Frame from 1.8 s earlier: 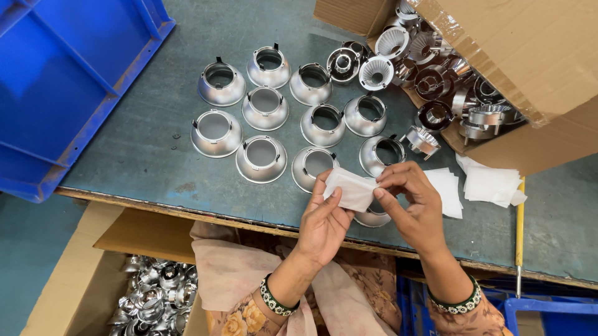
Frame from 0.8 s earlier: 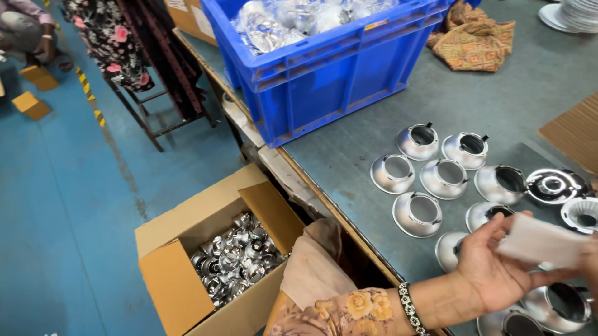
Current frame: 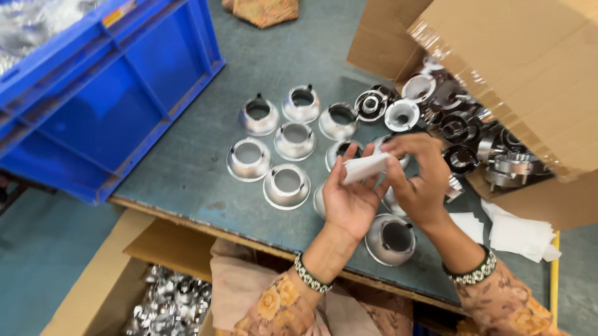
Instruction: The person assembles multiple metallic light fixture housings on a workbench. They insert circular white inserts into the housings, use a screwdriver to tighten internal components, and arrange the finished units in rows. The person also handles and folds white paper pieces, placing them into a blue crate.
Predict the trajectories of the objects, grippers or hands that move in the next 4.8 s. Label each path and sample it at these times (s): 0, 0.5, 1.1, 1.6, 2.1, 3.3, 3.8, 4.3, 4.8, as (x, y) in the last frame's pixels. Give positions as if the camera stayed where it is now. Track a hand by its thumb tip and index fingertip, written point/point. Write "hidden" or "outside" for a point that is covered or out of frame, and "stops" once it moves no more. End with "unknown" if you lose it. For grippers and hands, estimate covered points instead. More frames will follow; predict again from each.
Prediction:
white tissue paper sheets: (364, 167) (362, 178) (366, 160) (362, 189) (363, 186) (340, 214) (357, 195) (371, 172) (399, 161)
left hand: (337, 159)/(353, 147) (334, 162)/(350, 151) (334, 166)/(358, 151) (354, 185)/(352, 170) (331, 178)/(361, 169) (326, 183)/(347, 167) (331, 183)/(348, 169) (338, 184)/(356, 172) (340, 188)/(349, 173)
right hand: (385, 155)/(392, 150) (388, 161)/(395, 156) (394, 143)/(400, 140) (386, 180)/(390, 161) (388, 175)/(390, 174) (358, 197)/(364, 190) (382, 183)/(386, 179) (406, 162)/(405, 161) (433, 155)/(430, 153)

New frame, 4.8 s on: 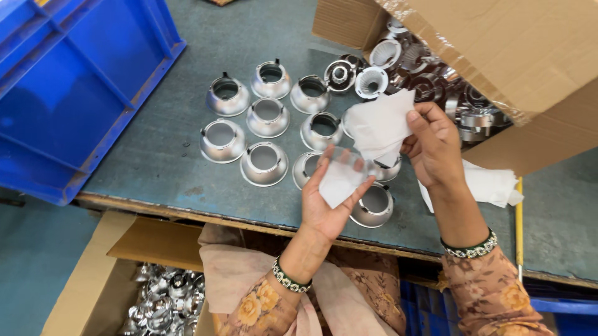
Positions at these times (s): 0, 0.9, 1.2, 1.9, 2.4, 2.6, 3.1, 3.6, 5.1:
white tissue paper sheets: (380, 126) (434, 285) (487, 255) hidden hidden hidden hidden hidden hidden
white tissue paper piece: (340, 185) (327, 203) (304, 210) (303, 218) (301, 224) (302, 224) (318, 235) (318, 235) (350, 208)
stack of translucent round discs: (348, 172) (327, 192) (305, 200) (304, 209) (303, 217) (303, 217) (320, 227) (328, 224) (330, 235)
left hand: (323, 161)/(331, 145) (313, 178)/(325, 167) (290, 187)/(302, 176) (288, 196)/(299, 186) (288, 204)/(298, 194) (288, 203)/(300, 193) (305, 212)/(319, 203) (303, 211)/(324, 198) (314, 209)/(332, 200)
right hand: (413, 115)/(410, 113) (467, 299)/(458, 286) (440, 260)/(479, 257) (427, 248)/(431, 238) (423, 242)/(432, 228) (433, 241)/(442, 228) (429, 273)/(439, 263) (353, 224)/(360, 199) (370, 196)/(377, 195)

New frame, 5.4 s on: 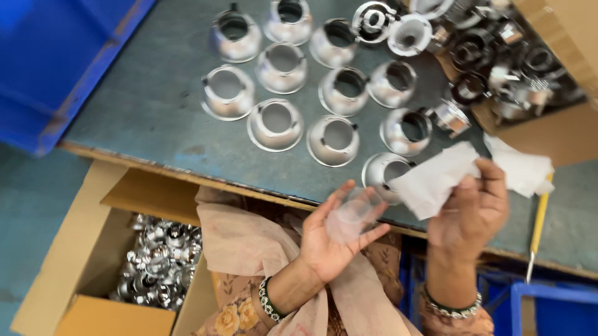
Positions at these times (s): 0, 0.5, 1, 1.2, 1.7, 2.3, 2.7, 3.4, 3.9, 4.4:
white tissue paper piece: (435, 180) (483, 255) hidden hidden hidden hidden hidden hidden hidden hidden
stack of translucent round discs: (354, 216) (335, 221) (326, 237) (329, 235) (342, 237) (322, 239) (319, 226) (329, 232) (329, 228) (330, 225)
left hand: (332, 194)/(352, 183) (327, 202)/(338, 188) (318, 219)/(328, 203) (320, 218)/(331, 204) (331, 218)/(346, 207) (311, 210)/(329, 204) (296, 197)/(324, 186) (310, 197)/(343, 195) (311, 198)/(339, 191) (306, 197)/(348, 194)
right hand: (462, 185)/(469, 175) (482, 272)/(485, 261) (431, 235)/(445, 213) (426, 225)/(434, 211) (442, 223)/(448, 209) (372, 248)/(377, 231) (343, 238)/(350, 201) (338, 267)/(344, 199) (332, 268)/(333, 194) (337, 247)/(345, 182)

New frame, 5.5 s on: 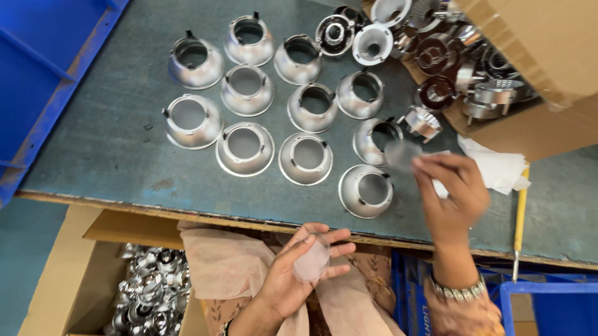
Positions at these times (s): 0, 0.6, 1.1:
single translucent round disc: (403, 155) (395, 136) (394, 135)
right hand: (414, 167)/(419, 163) (406, 148)/(406, 143) (401, 149)/(398, 144)

